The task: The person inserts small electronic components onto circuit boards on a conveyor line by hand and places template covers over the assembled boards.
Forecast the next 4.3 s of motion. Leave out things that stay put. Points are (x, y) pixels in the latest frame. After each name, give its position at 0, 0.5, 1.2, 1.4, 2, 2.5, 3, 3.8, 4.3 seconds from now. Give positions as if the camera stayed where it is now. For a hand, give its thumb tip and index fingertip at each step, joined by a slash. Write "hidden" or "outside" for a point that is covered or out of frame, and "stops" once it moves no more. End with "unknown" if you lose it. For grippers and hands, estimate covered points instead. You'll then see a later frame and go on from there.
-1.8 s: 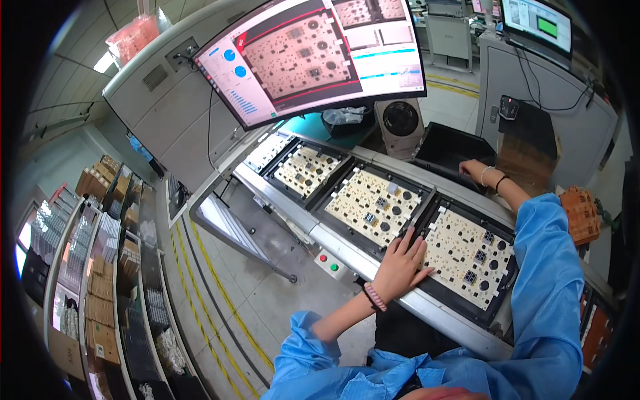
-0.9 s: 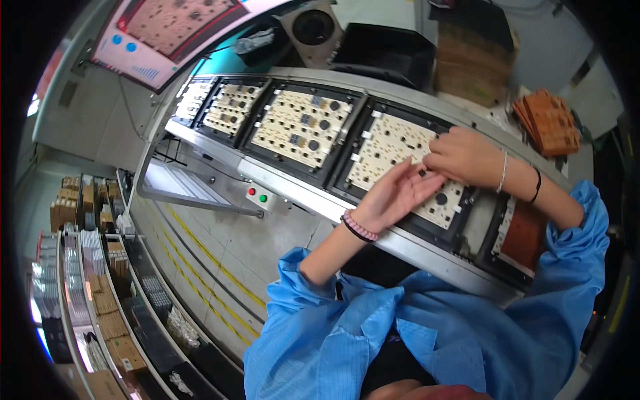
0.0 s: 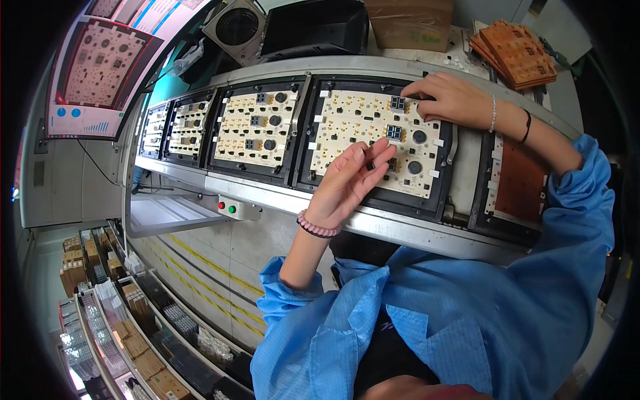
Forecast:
orange perforated template cover: (520, 54) (520, 54) (520, 54) (520, 54) (520, 54) (520, 54) (520, 54) (520, 54) (501, 53)
small black electronic component: (370, 165) (371, 163) (368, 153) (369, 154) (389, 174) (403, 187) hidden hidden hidden
left hand: (356, 152)/(369, 148) (353, 150)/(362, 148) (359, 149)/(369, 148) (361, 152)/(369, 156) (382, 202)/(405, 188) (396, 193)/(398, 180) (412, 184)/(410, 177) (433, 225)/(419, 208) (379, 313)/(380, 292)
right hand: (427, 118)/(431, 113) (429, 114)/(429, 109) (413, 142)/(405, 126) (406, 165)/(393, 159) (443, 105)/(433, 98) (434, 145)/(432, 141) (436, 118)/(427, 100) (461, 84)/(454, 74) (515, 53)/(508, 36)

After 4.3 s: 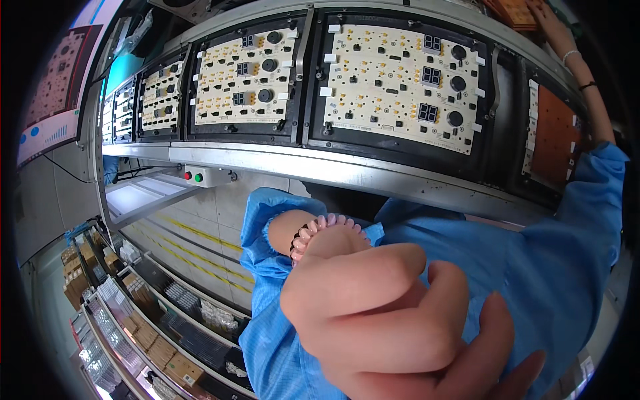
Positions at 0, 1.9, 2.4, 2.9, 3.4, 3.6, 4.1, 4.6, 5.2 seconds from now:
orange perforated template cover: (520, 12) (413, 73) (404, 74) (403, 71) (410, 76) (407, 73) (410, 77) stops
left hand: (489, 324)/(494, 300) (384, 213)/(425, 189) (369, 134)/(391, 106) (386, 163)/(392, 113) (374, 178)/(369, 118) (365, 169)/(353, 116) (356, 160)/(348, 113) (368, 161)/(358, 111) (377, 151)/(364, 116)
right hand: (532, 15)/outside (455, 21)/(447, 16) (441, 35)/(416, 24) (447, 41)/(431, 17) (501, 62)/(481, 36) (502, 70)/(482, 41) (511, 79)/(492, 48) (471, 106)/(482, 59) (515, 70)/(515, 56)

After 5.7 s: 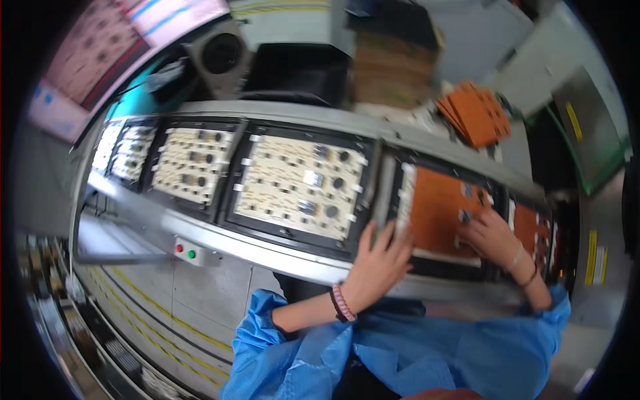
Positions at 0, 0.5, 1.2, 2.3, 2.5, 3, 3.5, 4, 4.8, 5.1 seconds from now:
small black electronic component: hidden hidden hidden (307, 210) (312, 223) (314, 237) (313, 243) (307, 236) (300, 236) (294, 234)
left hand: (406, 268)/(412, 234) (337, 236)/(337, 215) (333, 235)/(333, 217) (299, 208)/(310, 191) (304, 223)/(305, 203) (308, 240)/(304, 222) (306, 245)/(302, 229) (299, 240)/(298, 230) (294, 239)/(293, 230) (289, 236)/(288, 226)
right hand: (467, 241)/(463, 232) (346, 103)/(340, 96) (308, 95)/(303, 93) (328, 169)/(324, 164) (354, 139)/(349, 137) (356, 157)/(358, 151) (353, 170)/(357, 158) (356, 168)/(353, 156) (355, 164)/(356, 156) (355, 158)/(355, 151)

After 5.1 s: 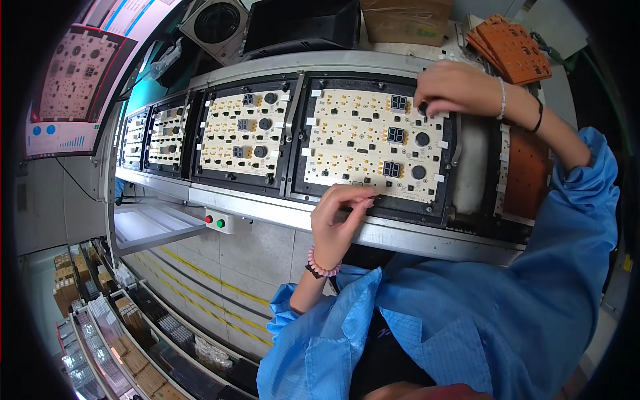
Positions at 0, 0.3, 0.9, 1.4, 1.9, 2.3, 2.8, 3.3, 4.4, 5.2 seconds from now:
left hand: (367, 201)/(366, 191) (361, 199)/(358, 189) (412, 193)/(413, 183) (415, 196)/(417, 179) (397, 213)/(406, 195) (392, 211)/(404, 196) (387, 213)/(398, 197) (345, 166)/(350, 138) (333, 170)/(313, 123) (391, 215)/(392, 161)
right hand: (431, 114)/(430, 105) (434, 94)/(432, 84) (434, 89)/(438, 81) (429, 127)/(427, 120) (435, 147)/(429, 143) (435, 149)/(434, 145) (437, 152)/(435, 146) (465, 117)/(447, 96) (472, 167)/(450, 141) (437, 139)/(411, 116)

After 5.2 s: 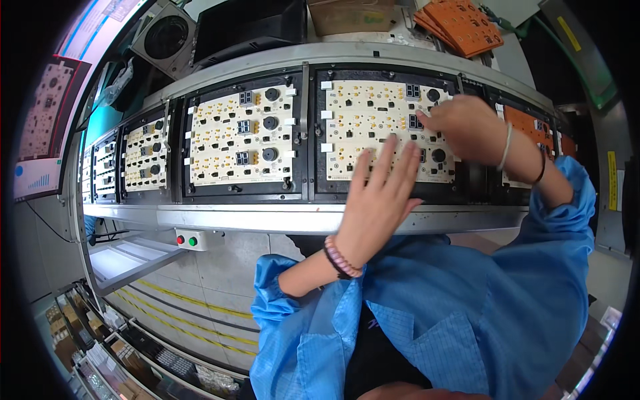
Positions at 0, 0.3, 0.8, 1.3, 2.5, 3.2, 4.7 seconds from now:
orange perforated template cover: (466, 25) (466, 25) (459, 25) (452, 25) (399, 123) (393, 124) (289, 162)
circuit board in black carrier: (389, 131) (389, 131) (389, 131) (389, 131) (389, 131) (392, 131) (283, 167)
left hand: (415, 202)/(415, 149) (432, 191)/(427, 151) (388, 211)/(394, 180) (380, 214)/(390, 191) (354, 196)/(346, 159) (363, 200)/(347, 161) (311, 194)/(308, 169)
right hand: (446, 125)/(420, 106) (440, 95)/(417, 87) (488, 45)/(471, 23) (484, 51)/(467, 25) (416, 84)/(407, 79) (443, 80)/(433, 67) (255, 42)/(253, 36)

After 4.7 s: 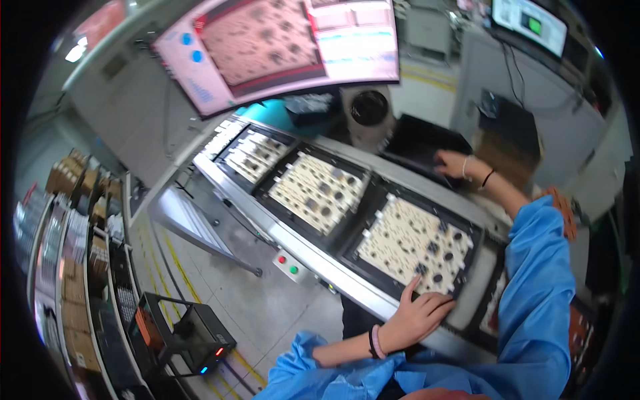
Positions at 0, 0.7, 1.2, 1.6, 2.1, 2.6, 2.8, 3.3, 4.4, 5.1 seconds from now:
left hand: (440, 316)/(453, 300) (415, 290)/(424, 279) (410, 296)/(418, 283) outside (316, 302)/(294, 295) (488, 393)/(506, 384) outside/(506, 394) outside (476, 382)/(490, 363) outside
right hand: (438, 170)/(437, 162) (422, 164)/(420, 162) (432, 163)/(430, 161) (432, 162)/(430, 159) (435, 152)/(432, 149) (444, 202)/(434, 205) (444, 232)/(438, 235) (435, 275)/(433, 272) (460, 241)/(461, 235) (464, 238)/(462, 235)

